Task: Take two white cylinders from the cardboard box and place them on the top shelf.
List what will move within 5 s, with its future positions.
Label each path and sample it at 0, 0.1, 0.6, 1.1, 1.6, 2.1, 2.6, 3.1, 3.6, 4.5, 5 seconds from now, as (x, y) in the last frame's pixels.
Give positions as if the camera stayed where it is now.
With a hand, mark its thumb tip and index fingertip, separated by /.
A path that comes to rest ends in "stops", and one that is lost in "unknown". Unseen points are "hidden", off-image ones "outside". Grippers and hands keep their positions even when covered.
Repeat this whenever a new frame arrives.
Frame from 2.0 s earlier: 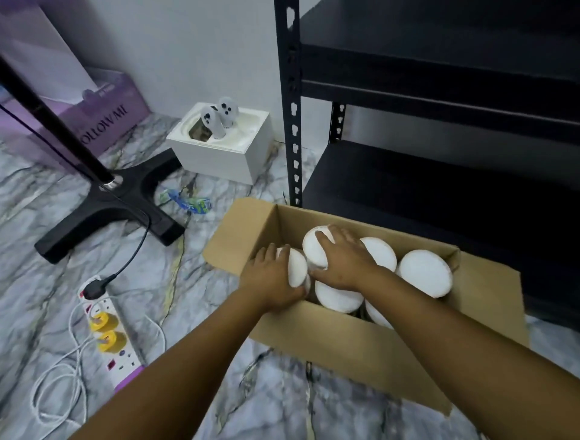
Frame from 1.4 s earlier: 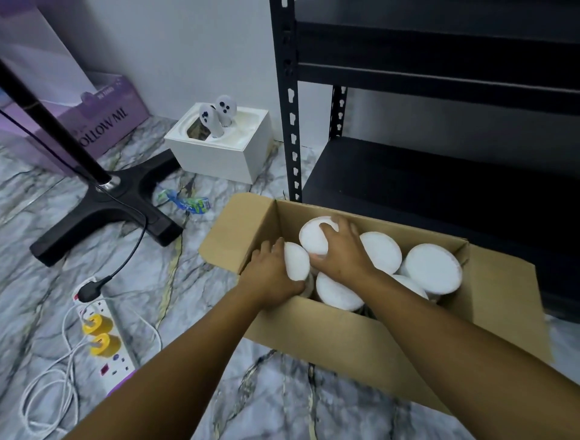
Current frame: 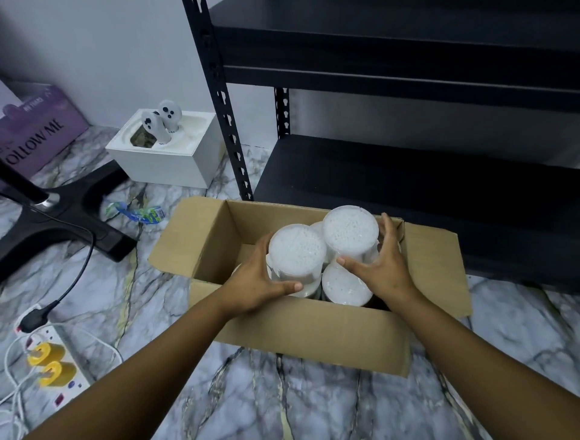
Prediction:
white cylindrical tub: (296, 254) (297, 254) (292, 245) (291, 188) hidden hidden hidden hidden hidden hidden hidden
white cylindrical tub: (350, 234) (350, 235) (353, 232) (426, 153) hidden hidden hidden hidden hidden hidden hidden
left hand: (304, 286)/(278, 230) (305, 284)/(283, 233) (301, 271)/(279, 224) (320, 195)/(264, 121) unknown
right hand: (336, 259)/(378, 212) (335, 262)/(364, 219) (334, 256)/(366, 218) (397, 186)/(463, 112) unknown

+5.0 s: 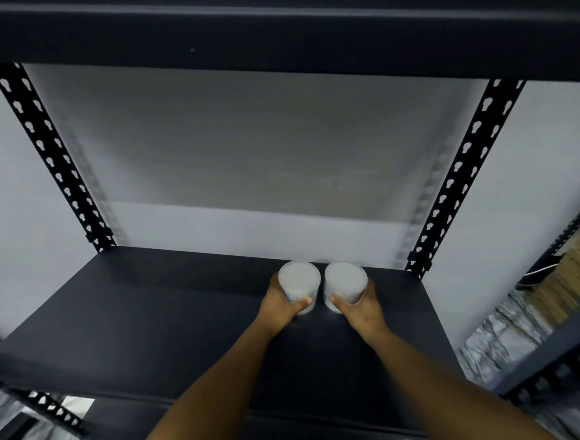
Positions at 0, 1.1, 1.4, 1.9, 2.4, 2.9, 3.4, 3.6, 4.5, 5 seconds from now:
left hand: (310, 301)/(287, 271) (281, 324)/(266, 300) (245, 363)/(240, 337) outside outside outside outside outside outside outside
right hand: (330, 298)/(358, 271) (333, 326)/(353, 303) (297, 368)/(324, 339) outside outside outside outside outside outside outside

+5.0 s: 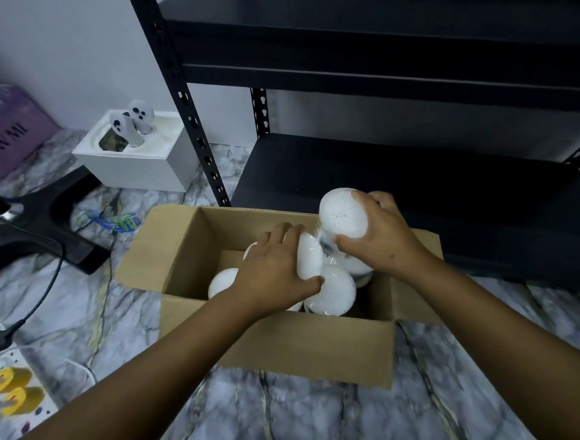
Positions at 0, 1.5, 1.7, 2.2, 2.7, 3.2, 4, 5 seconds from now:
white cylindrical tub: (303, 258) (319, 262) (317, 258) (296, 238) (266, 233) hidden hidden hidden
white cylindrical tub: (343, 218) (369, 235) (367, 234) (371, 226) (399, 223) hidden hidden hidden
left hand: (324, 275)/(307, 220) (328, 291)/(307, 240) (325, 287)/(302, 236) (310, 264)/(279, 215) (306, 272)/(242, 197) unknown
right hand: (332, 237)/(353, 189) (354, 259)/(384, 218) (353, 258)/(382, 217) (353, 248)/(391, 204) (371, 258)/(425, 184) unknown

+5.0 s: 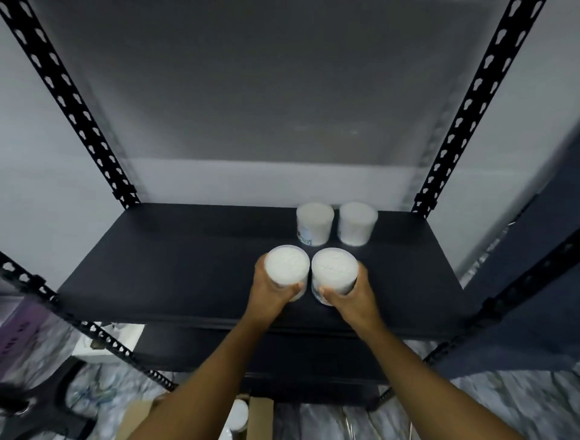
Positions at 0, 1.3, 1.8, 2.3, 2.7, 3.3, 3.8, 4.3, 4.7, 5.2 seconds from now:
white cylindrical tub: (287, 270) (288, 242) (288, 244) (288, 244) (288, 244) hidden hidden hidden hidden hidden
white cylindrical tub: (334, 273) (331, 245) (330, 247) (330, 247) (330, 247) hidden hidden hidden hidden hidden
white cylindrical tub: outside outside outside outside outside outside outside (225, 437) (227, 432) (206, 430)
left hand: (304, 285)/(276, 253) (301, 261)/(265, 231) (248, 303)/(239, 278) (187, 412)/(189, 384) outside outside outside/(220, 419) outside/(221, 420) outside/(223, 418) outside/(204, 414)
right hand: (319, 289)/(348, 258) (318, 267)/(343, 241) (284, 311)/(311, 290) (224, 422)/(252, 392) outside outside (227, 432)/(230, 405) (229, 437)/(225, 406) (230, 434)/(225, 404) outside/(225, 406)

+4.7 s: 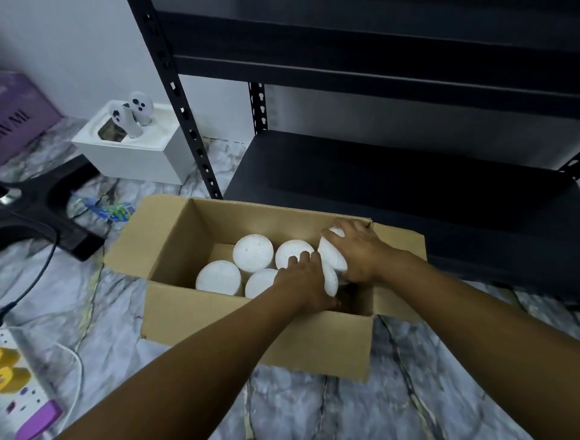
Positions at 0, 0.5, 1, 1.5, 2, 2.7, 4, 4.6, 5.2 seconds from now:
white cylindrical tub: (320, 278) (282, 264) (258, 263) (252, 267) (249, 260) (246, 242) hidden hidden hidden
white cylindrical tub: (336, 250) (333, 257) (297, 266) (303, 268) (300, 258) (299, 248) hidden hidden hidden
left hand: (339, 299)/(317, 249) (302, 283)/(283, 231) (276, 282)/(261, 233) (240, 293)/(239, 241) (246, 290)/(249, 244) (250, 269)/(237, 222) unknown
right hand: (332, 275)/(321, 226) (330, 284)/(323, 229) (289, 290)/(290, 237) (297, 297)/(315, 237) (293, 287)/(307, 242) (290, 272)/(310, 226) unknown

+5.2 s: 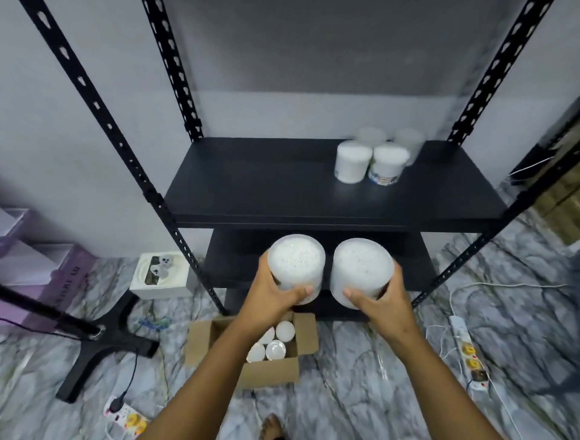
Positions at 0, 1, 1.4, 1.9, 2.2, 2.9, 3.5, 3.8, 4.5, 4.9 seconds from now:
white cylindrical tub: (296, 265) (328, 178) (319, 168) (313, 160) (313, 159) (313, 164) (313, 164) (313, 164) hidden hidden
white cylindrical tub: (361, 271) (370, 179) (358, 169) (349, 161) (349, 161) (347, 165) (347, 165) (347, 165) hidden hidden
left hand: (313, 288)/(282, 245) (344, 187)/(317, 165) (335, 177)/(308, 157) (328, 170)/(301, 150) (328, 171)/(301, 151) (307, 205)/(297, 192) (275, 279)/(266, 265) (278, 319)/(267, 310) (270, 338)/(263, 329) (275, 346)/(266, 333)
right hand: (342, 291)/(378, 252) (362, 195)/(376, 167) (348, 181)/(362, 159) (339, 174)/(354, 151) (340, 174)/(356, 153) (340, 202)/(357, 187) (309, 277)/(319, 258) (302, 312)/(308, 294) (288, 336)/(291, 324) (279, 341)/(279, 323)

